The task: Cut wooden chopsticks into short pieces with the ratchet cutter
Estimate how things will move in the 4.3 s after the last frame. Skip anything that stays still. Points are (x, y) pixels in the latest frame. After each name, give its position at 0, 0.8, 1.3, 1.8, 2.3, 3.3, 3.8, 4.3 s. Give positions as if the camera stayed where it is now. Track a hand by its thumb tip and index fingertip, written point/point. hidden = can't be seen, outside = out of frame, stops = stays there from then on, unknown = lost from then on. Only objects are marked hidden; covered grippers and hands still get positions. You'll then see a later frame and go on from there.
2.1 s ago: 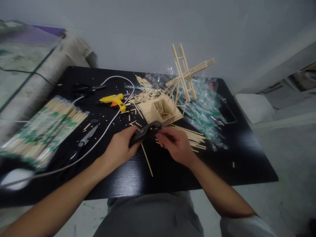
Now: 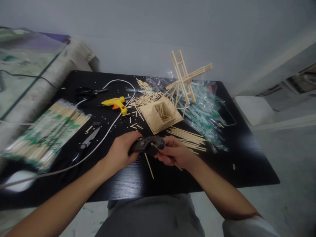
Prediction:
black ratchet cutter: (147, 144) (146, 139) (147, 139) (146, 139) (147, 138) (146, 139) (147, 138) (146, 136)
wooden chopstick: (167, 157) (164, 149) (164, 148) (163, 148) (163, 147) (165, 151) (164, 149) (162, 145)
left hand: (134, 148)/(142, 144) (136, 144)/(142, 139) (136, 144)/(140, 143) (138, 143)/(145, 138) (137, 143)/(140, 144) (138, 143)/(144, 138) (136, 144)/(139, 144) (142, 143)/(140, 146)
right hand: (159, 148)/(155, 157) (156, 144)/(159, 147) (157, 141)/(156, 147) (157, 143)/(156, 148) (157, 140)/(155, 147) (157, 141)/(153, 148) (157, 140)/(154, 147) (156, 138)/(153, 145)

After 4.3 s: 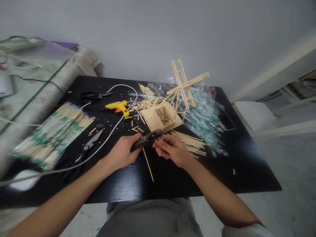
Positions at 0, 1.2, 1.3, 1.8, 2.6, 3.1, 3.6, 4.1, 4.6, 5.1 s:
black ratchet cutter: (147, 139) (135, 132) (134, 131) (133, 130) (117, 123) (122, 119) (129, 124) (129, 123) (123, 119) (127, 101)
wooden chopstick: (162, 147) (162, 170) (162, 170) (155, 173) (149, 161) (157, 146) (156, 148) (156, 147) (154, 144) (165, 133)
trimmed wooden chopstick: hidden hidden hidden hidden hidden hidden hidden (169, 158) (168, 157) (167, 138)
left hand: (143, 145)/(141, 148) (142, 132)/(137, 148) (142, 131)/(136, 147) (139, 129)/(138, 143) (132, 127)/(131, 131) (139, 134)/(135, 136) (142, 134)/(138, 137) (142, 133)/(137, 135) (139, 130)/(135, 134) (152, 123)/(148, 118)
right hand: (156, 140)/(153, 148) (154, 142)/(154, 138) (154, 142)/(154, 138) (153, 143)/(156, 140) (160, 140)/(167, 138) (171, 152)/(179, 151) (169, 160)/(167, 157) (171, 158)/(167, 158) (171, 158)/(164, 161) (164, 140)/(155, 143)

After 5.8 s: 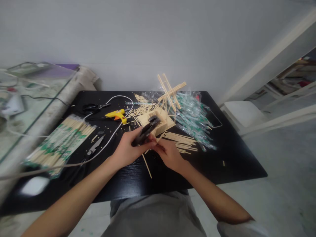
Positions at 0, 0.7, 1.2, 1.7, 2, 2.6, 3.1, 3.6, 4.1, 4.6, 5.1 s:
black ratchet cutter: (146, 131) (139, 130) (136, 129) (139, 131) (140, 130) (140, 133) (142, 136) (135, 136) (138, 139) stops
wooden chopstick: (159, 139) (150, 144) (150, 144) (150, 144) (150, 145) (150, 145) (149, 144) (150, 143) stops
trimmed wooden chopstick: (160, 138) (150, 146) (150, 146) (150, 146) (150, 147) stops
left hand: (155, 143)/(151, 141) (150, 144)/(147, 138) (150, 142)/(147, 139) (150, 142)/(147, 139) (150, 141)/(148, 138) (151, 142)/(148, 140) (148, 143)/(147, 140) (121, 141)/(131, 128) (120, 139)/(129, 133) (118, 140)/(127, 133) (116, 139)/(126, 134)
right hand: (150, 146)/(150, 150) (146, 149)/(146, 152) (146, 150)/(146, 152) (145, 150)/(147, 152) (145, 150)/(147, 152) (145, 152)/(146, 149) (148, 145)/(145, 146) (147, 145)/(145, 148) (149, 144)/(148, 149) stops

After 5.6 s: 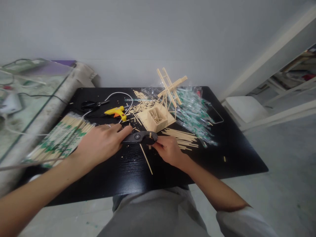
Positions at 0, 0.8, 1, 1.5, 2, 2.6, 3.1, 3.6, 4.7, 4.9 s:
black ratchet cutter: (138, 137) (124, 120) (133, 125) (145, 134) (144, 134) (144, 136) (144, 137) (143, 138) stops
wooden chopstick: (151, 138) (132, 118) (158, 141) (157, 136) (155, 137) (156, 138) (156, 141) (159, 146) (156, 141) (158, 146)
trimmed wooden chopstick: (150, 146) (164, 145) (164, 149) hidden hidden hidden hidden hidden hidden hidden
left hand: (116, 137)/(125, 133) (126, 124)/(124, 123) (136, 130)/(131, 132) (140, 138)/(138, 142) (140, 138)/(135, 145) (139, 142)/(137, 143) (139, 142)/(136, 145) (139, 142)/(137, 145) (139, 142)/(138, 142) (139, 144)/(138, 142)
right hand: (149, 142)/(149, 147) (161, 148)/(162, 150) (160, 150)/(160, 151) (155, 136)/(153, 137) (152, 134)/(150, 138) (152, 136)/(155, 146) (152, 137)/(154, 147) (152, 138)/(155, 148) (152, 137)/(152, 144) (152, 140)/(153, 148)

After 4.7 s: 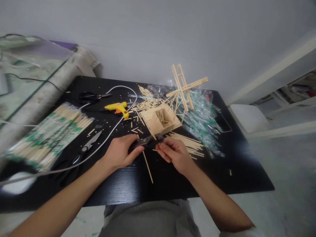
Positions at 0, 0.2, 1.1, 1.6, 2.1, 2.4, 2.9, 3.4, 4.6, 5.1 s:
black ratchet cutter: (147, 141) (147, 144) (149, 144) (150, 147) (144, 134) (136, 127) (131, 122) (130, 124) (146, 142) (146, 142)
wooden chopstick: (162, 148) (164, 154) (163, 161) (164, 163) (165, 167) (164, 176) (163, 174) (160, 167) (165, 166) (165, 165)
left hand: (142, 146)/(139, 145) (141, 149)/(140, 144) (143, 147)/(137, 150) (145, 148)/(137, 152) (141, 137)/(132, 145) (145, 140)/(145, 140) (138, 133)/(135, 134) (133, 132)/(132, 132) (136, 146)/(137, 139) (137, 145)/(136, 141)
right hand: (158, 143)/(156, 150) (159, 147)/(158, 155) (158, 152)/(159, 137) (157, 156)/(152, 143) (157, 156)/(152, 139) (151, 160)/(145, 147) (152, 159)/(148, 146) (154, 151)/(152, 147) (158, 146)/(158, 145) (158, 146)/(157, 144)

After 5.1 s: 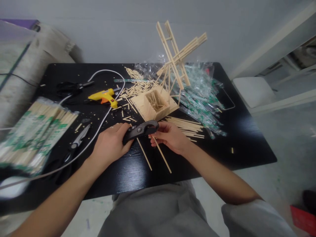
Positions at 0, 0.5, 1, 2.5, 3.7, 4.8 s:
black ratchet cutter: (141, 130) (125, 118) (132, 125) (121, 114) (123, 115) (137, 125)
wooden chopstick: (161, 153) (159, 152) (157, 155) (166, 135) hidden hidden
wooden chopstick: (143, 151) (143, 151) (143, 151) (143, 151) (147, 139) (155, 130)
left hand: (131, 136)/(130, 130) (134, 129)/(133, 132) (142, 137)/(141, 138) (130, 124)/(128, 125) (130, 123)/(128, 129) (134, 133)/(134, 126)
right hand: (151, 134)/(151, 132) (149, 136)/(145, 128) (143, 141)/(146, 136) (167, 136)/(164, 138) (157, 146)/(150, 144) (148, 125)/(146, 124)

